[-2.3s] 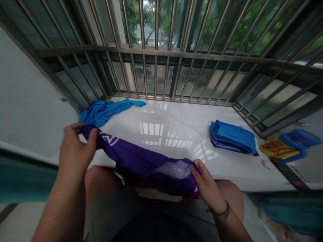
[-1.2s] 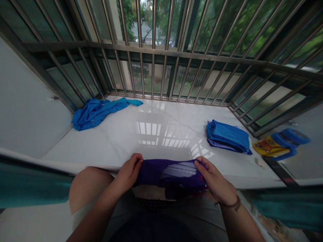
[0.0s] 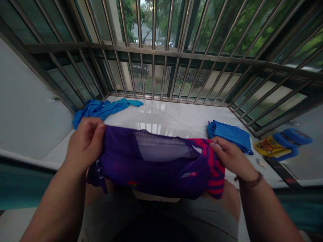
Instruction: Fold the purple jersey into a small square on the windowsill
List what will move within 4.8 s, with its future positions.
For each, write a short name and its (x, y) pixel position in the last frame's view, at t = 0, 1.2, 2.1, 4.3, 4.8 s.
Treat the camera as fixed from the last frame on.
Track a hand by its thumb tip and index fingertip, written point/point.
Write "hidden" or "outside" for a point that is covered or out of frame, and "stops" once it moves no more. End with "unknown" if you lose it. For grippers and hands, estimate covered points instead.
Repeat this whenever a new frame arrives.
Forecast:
purple jersey with pink-striped sleeve: (157, 165) (167, 147) (168, 147) (169, 153) (167, 152)
right hand: (207, 140)/(207, 147) (178, 163)/(176, 153) (169, 154)/(168, 148) (241, 152)/(219, 153) (244, 181)/(237, 170)

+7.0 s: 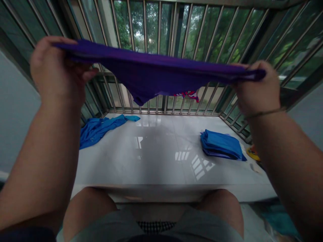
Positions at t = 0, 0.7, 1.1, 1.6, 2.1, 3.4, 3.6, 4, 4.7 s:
purple jersey with pink-striped sleeve: (157, 71) (156, 161) (157, 157) (156, 157) (154, 161) stops
left hand: (72, 64)/(75, 54) (112, 185)/(118, 185) (129, 178)/(134, 172) (145, 164)/(142, 153) (140, 177)/(138, 167) (168, 142)/(166, 136) (164, 139)/(165, 136) (164, 139)/(165, 135) (166, 141)/(166, 139)
right hand: (231, 79)/(241, 76) (200, 198)/(195, 194) (189, 178)/(183, 172) (175, 168)/(176, 157) (178, 187)/(177, 175) (193, 139)/(195, 141) (188, 142)/(189, 144) (184, 167)/(182, 167) (186, 152)/(184, 151)

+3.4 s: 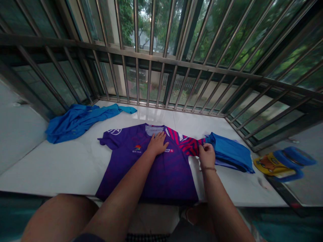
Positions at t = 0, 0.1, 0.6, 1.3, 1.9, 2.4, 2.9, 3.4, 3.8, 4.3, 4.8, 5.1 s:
left hand: (168, 142)/(167, 135) (163, 139)/(166, 135) (163, 139)/(165, 134) (165, 141)/(166, 138) (165, 141)/(166, 139) (165, 141)/(166, 138) (167, 143)/(167, 136) (169, 135)/(168, 128) (144, 136)/(146, 131) (111, 136)/(108, 138) (120, 160)/(120, 151) (120, 154)/(125, 151)
right hand: (200, 143)/(201, 146) (193, 147)/(195, 150) (186, 177)/(184, 176) (188, 157)/(186, 155) (182, 175)/(181, 172) (178, 174)/(176, 169) (178, 162)/(182, 151) (169, 166)/(172, 154) (169, 166)/(172, 154) (170, 165)/(174, 154) (169, 166)/(168, 156) (135, 168)/(134, 161)

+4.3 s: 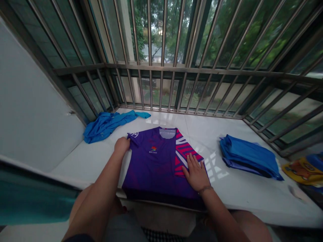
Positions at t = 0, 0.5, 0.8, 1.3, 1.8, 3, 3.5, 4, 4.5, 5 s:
left hand: (130, 138)/(127, 140) (138, 159)/(138, 151) (138, 153)/(142, 151) (133, 152)/(140, 148) (130, 153)/(136, 150) (134, 152)/(135, 153) stops
right hand: (184, 166)/(187, 156) (183, 167)/(181, 157) (152, 166)/(151, 160) (137, 156)/(137, 155) (157, 143)/(158, 144) (158, 158)/(156, 157) (160, 163)/(158, 162) (138, 164)/(138, 165) (155, 162)/(160, 162) (161, 166)/(164, 166)

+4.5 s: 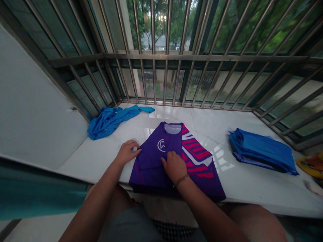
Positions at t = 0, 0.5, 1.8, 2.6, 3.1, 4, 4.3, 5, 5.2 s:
purple jersey with pink-striped sleeve: (173, 161) (172, 161) (171, 162) (173, 159) (174, 168) (173, 170) (173, 170) (178, 167) (178, 168)
left hand: (140, 149)/(139, 149) (140, 150)/(139, 149) (162, 125)/(159, 125) (162, 120)/(160, 121) (157, 168)/(157, 169) (149, 144)/(148, 139) (152, 143)/(150, 142) (150, 150)/(149, 150) (145, 172)/(148, 168)
right hand: (163, 158)/(167, 158) (168, 162)/(171, 161) (188, 128)/(189, 128) (186, 123)/(187, 122) (193, 172)/(189, 170) (198, 151)/(201, 143) (197, 149)/(197, 147) (212, 157)/(205, 154) (214, 185)/(203, 178)

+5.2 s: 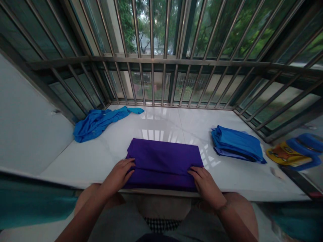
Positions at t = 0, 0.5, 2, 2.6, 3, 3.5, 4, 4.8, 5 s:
purple jersey with pink-striped sleeve: (164, 165) (164, 164) (165, 166) (166, 163) (168, 166) (167, 166) (166, 166) (164, 162) (165, 148)
left hand: (132, 170)/(135, 167) (149, 163)/(151, 153) (134, 151)/(129, 154) (135, 151)/(129, 154) (132, 156)/(129, 160) (129, 158)/(126, 161) (128, 158)/(125, 160) (137, 141)/(134, 141) (139, 130)/(135, 130)
right hand: (196, 178)/(187, 172) (178, 173)/(178, 160) (210, 162)/(206, 162) (151, 143)/(151, 143) (132, 141)/(134, 142) (143, 174)/(145, 171) (148, 177)/(148, 174) (194, 140)/(193, 141) (197, 130)/(195, 130)

